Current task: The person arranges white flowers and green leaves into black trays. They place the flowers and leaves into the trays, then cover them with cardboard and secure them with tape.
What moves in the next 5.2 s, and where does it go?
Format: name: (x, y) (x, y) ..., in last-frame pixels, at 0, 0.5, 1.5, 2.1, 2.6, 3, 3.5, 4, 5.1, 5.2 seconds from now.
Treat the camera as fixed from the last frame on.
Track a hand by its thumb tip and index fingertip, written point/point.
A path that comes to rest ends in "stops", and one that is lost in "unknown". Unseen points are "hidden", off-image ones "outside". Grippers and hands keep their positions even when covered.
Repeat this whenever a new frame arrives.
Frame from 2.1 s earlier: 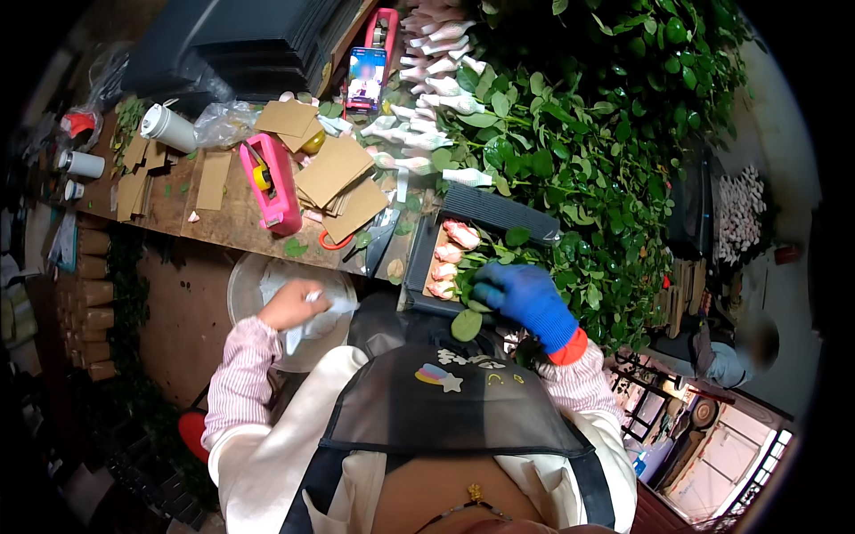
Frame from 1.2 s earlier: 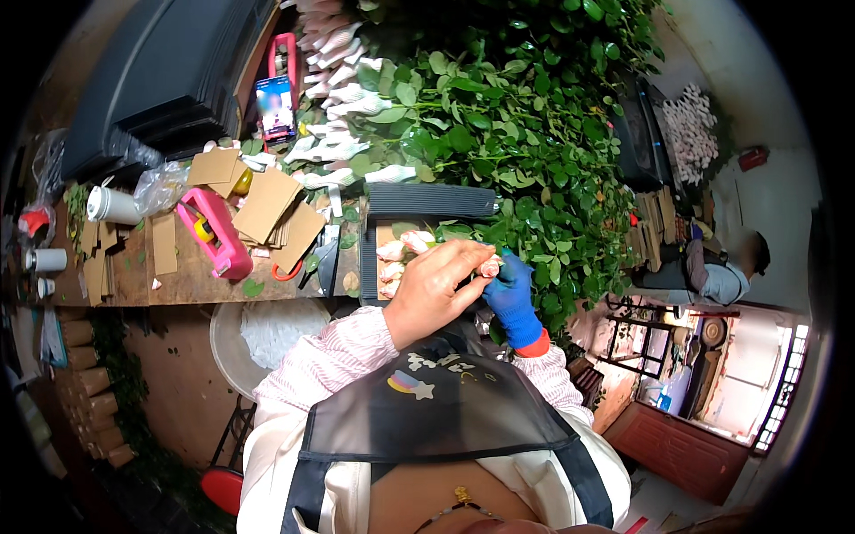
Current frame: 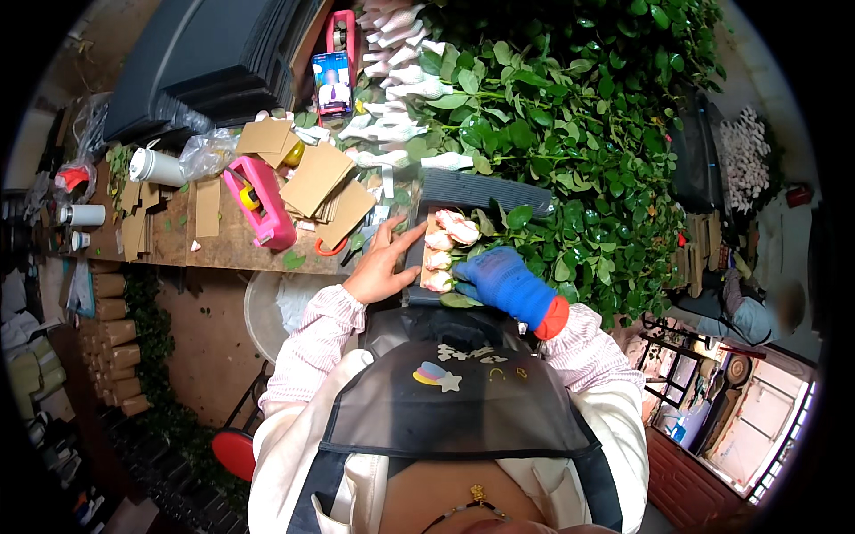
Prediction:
pink rose with leafy stem: (462, 231) (462, 231) (462, 231) (456, 215) (456, 217) (458, 217) (446, 217) (442, 216) hidden hidden
left hand: (416, 272)/(424, 226) (438, 286)/(418, 222) (441, 272)/(436, 236) (442, 258)/(434, 233) (443, 255)/(429, 219) (445, 234)/(432, 219) (445, 237)/(432, 219) (444, 241)/(432, 224) (454, 251)/(436, 217) (454, 251)/(437, 216)
right hand: (460, 288)/(466, 278) (455, 286)/(462, 273) (462, 257)/(460, 242) (463, 239)/(469, 234) (461, 241)/(465, 232) (467, 242)/(468, 235) (470, 238)/(464, 211) (464, 244)/(460, 209) (329, 186)/(320, 176) (340, 194)/(337, 188)

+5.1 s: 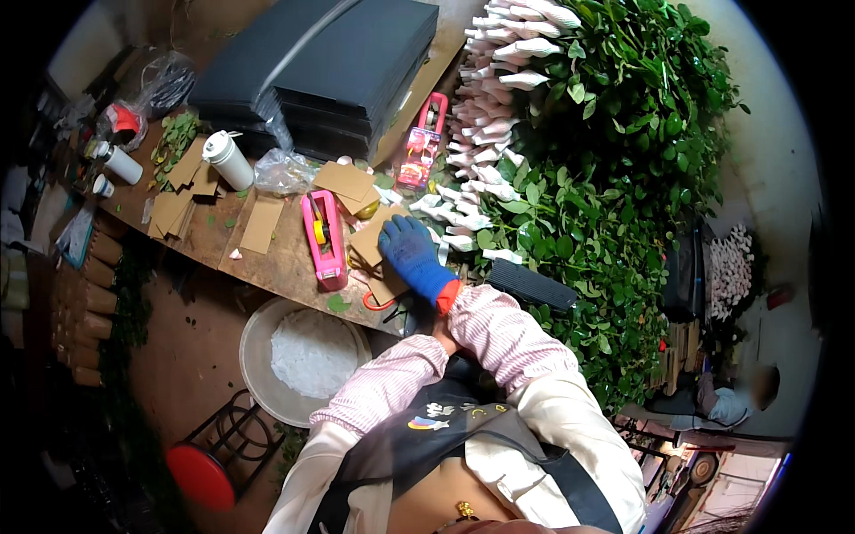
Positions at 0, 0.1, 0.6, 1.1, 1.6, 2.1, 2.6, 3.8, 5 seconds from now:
black corrugated wrapper with pink roses: (524, 287) (524, 287) (524, 287) (524, 287) (525, 332) (547, 329) (554, 329) (532, 347) (508, 335)
brown cardboard rectangle: (379, 235) (386, 240) (509, 333) (494, 324) (494, 328) (494, 320) (496, 314) hidden hidden
black stapler: (448, 303) (448, 303) (448, 303) (448, 303) (448, 303) (448, 303) (448, 303) (448, 303) (453, 320)
left hand: (480, 332)/(469, 300) (481, 332)/(471, 300) (489, 321)/(472, 293) (489, 348)/(504, 307) (477, 354)/(495, 303) (473, 332)/(500, 291) (473, 333)/(494, 296) (486, 344)/(492, 337) (422, 333)/(426, 312)
right hand: (392, 247)/(387, 236) (399, 257)/(397, 252) (522, 332)/(519, 340) (498, 327)/(502, 342) (493, 405)/(496, 386) (513, 359)/(516, 344) (504, 359)/(505, 344) (500, 332)/(495, 312) (505, 345)/(497, 318)

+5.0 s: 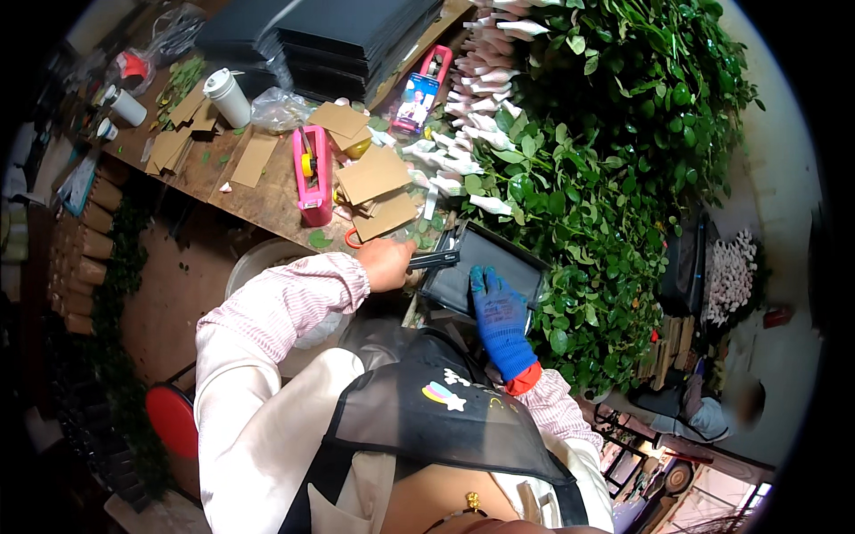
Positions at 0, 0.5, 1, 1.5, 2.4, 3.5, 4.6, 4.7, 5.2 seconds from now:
black stapler: (430, 260) (405, 275) hidden hidden (436, 228) (523, 329) (532, 331) (547, 330) (419, 240)
left hand: (400, 276)/(406, 255) (393, 282)/(393, 274) (411, 264)/(408, 258) (419, 228)/(419, 219) (407, 248)/(411, 213) (485, 310)/(510, 283) (492, 313)/(512, 305) (492, 313)/(510, 298) (408, 267)/(406, 226)
right hand: (486, 298)/(480, 269) (499, 298)/(486, 270) (497, 299)/(487, 270) (494, 304)/(484, 273) (436, 322)/(480, 264) (509, 357)/(531, 334) (517, 350)/(529, 333) (530, 347)/(545, 333) (535, 305)/(548, 287)

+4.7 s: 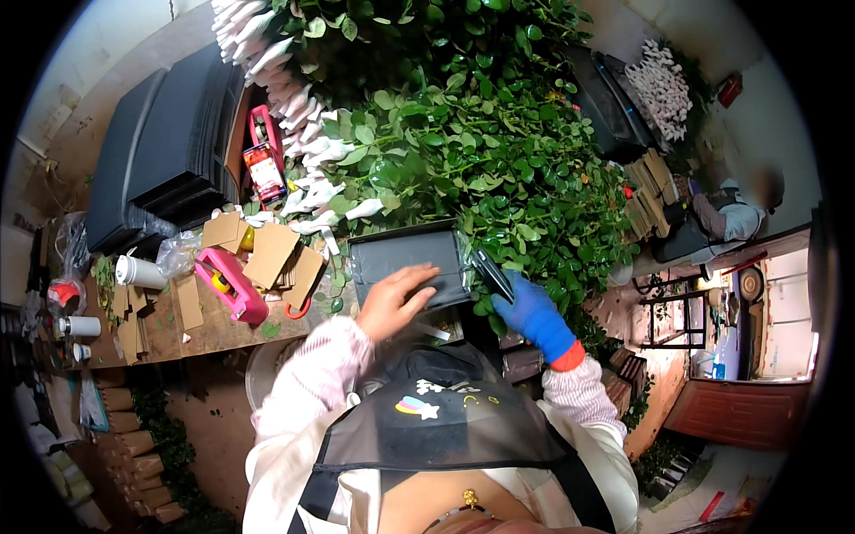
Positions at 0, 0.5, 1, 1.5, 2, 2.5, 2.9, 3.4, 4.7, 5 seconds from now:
black corrugated wrapper with pink roses: (409, 268) (412, 272) (390, 274) (394, 273) (404, 270) (383, 275) (375, 280) (375, 280) (413, 270) (406, 275)
black stapler: (492, 275) (336, 280) (331, 298) stops
left hand: (429, 297)/(437, 272) (349, 304)/(322, 274) (244, 292)/(249, 302) (264, 319)/(267, 330) (398, 268)/(378, 284) (245, 299)/(229, 305) (246, 298)/(252, 304) (260, 335)/(268, 327) (455, 227)/(460, 205) (273, 203)/(264, 200)
right hand: (492, 298)/(501, 275) (470, 259)/(471, 235) (404, 292)/(394, 262) (408, 294)/(401, 266) (431, 280)/(422, 254) (362, 304)/(345, 281) (279, 331)/(274, 321) (304, 377)/(304, 371) (455, 319)/(459, 310) (468, 332)/(476, 323)

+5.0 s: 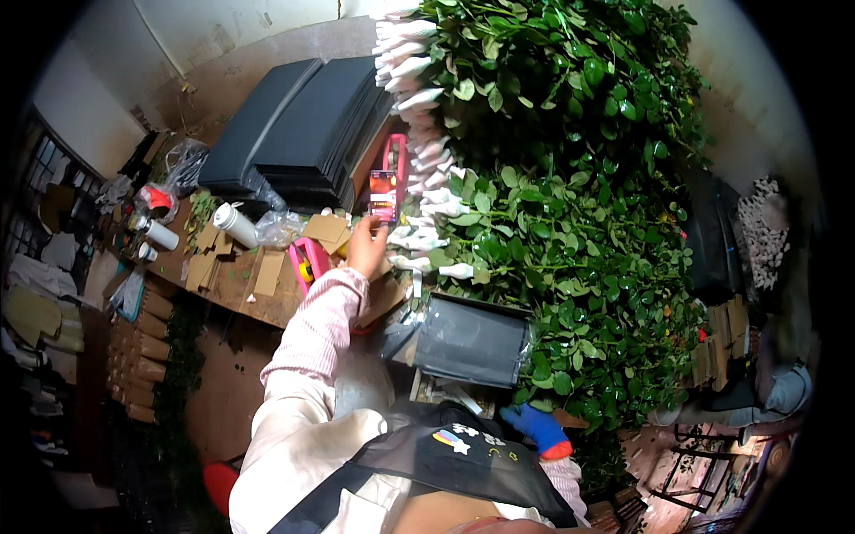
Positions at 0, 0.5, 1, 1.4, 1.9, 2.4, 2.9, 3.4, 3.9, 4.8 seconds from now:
black corrugated wrapper with pink roses: (472, 342) (472, 342) (483, 352) (492, 345) (586, 471) outside outside outside outside (543, 468)
left hand: (385, 228)/(379, 221) (372, 190)/(377, 201) (368, 253)/(367, 246) (441, 308)/(475, 320) (620, 439)/(662, 433) outside (682, 521)/(678, 530) outside outside/(649, 526) (441, 457)/(440, 450)
right hand: (502, 415)/(513, 410) (482, 398)/(482, 390) (412, 368)/(427, 357) (471, 384)/(484, 370) (596, 502)/(601, 493) outside outside outside outside (570, 480)/(577, 481)

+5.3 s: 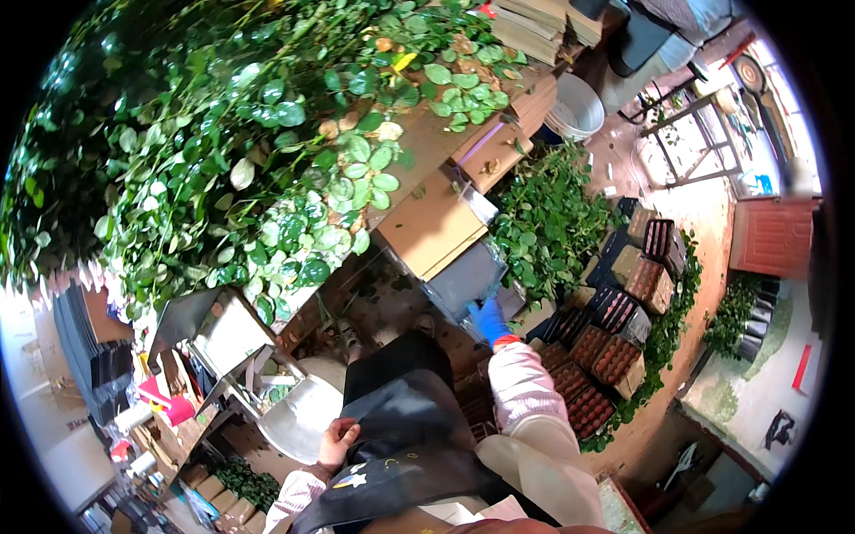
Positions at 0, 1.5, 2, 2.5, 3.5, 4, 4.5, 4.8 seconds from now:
black corrugated sheet: hidden (73, 388) (71, 371) hidden (113, 440) (202, 379) (199, 370) (227, 348)
left hand: (356, 429)/(354, 422) (108, 399)/(92, 404) (97, 384)/(94, 387) (70, 413)/(69, 422) (168, 418)/(183, 434) (229, 353)/(229, 352) (262, 350)/(230, 314) (262, 348)/(229, 312)
right hand: (467, 305)/(479, 296) (221, 372)/(214, 348) (226, 375)/(220, 350) (139, 422)/(92, 380) (55, 359)/(49, 351) (180, 316)/(169, 308) (188, 345)/(170, 323) (189, 368)/(162, 341)

